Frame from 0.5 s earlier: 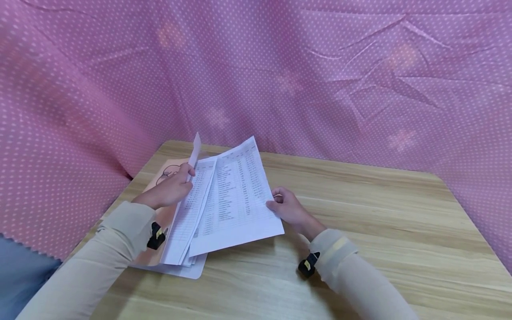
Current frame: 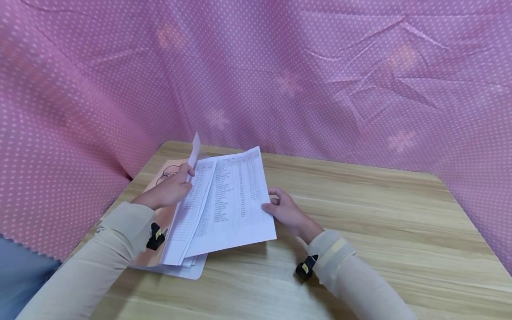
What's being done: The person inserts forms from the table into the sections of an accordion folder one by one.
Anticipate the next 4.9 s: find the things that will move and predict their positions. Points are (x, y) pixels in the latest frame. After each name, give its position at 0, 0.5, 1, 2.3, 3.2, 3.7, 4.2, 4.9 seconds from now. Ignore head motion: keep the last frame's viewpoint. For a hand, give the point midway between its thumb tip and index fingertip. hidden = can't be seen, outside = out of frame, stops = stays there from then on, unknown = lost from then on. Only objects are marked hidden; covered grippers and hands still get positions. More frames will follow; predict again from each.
white printed form: (227, 202) (222, 204) (214, 210) (203, 213) (199, 213) hidden hidden hidden
left hand: (189, 178) (190, 178) (190, 178) (189, 178) (189, 178) (189, 180) (189, 183) (212, 200)
right hand: (258, 199) (251, 201) (231, 208) (204, 214) (191, 211) (187, 210) (186, 213) (236, 199)

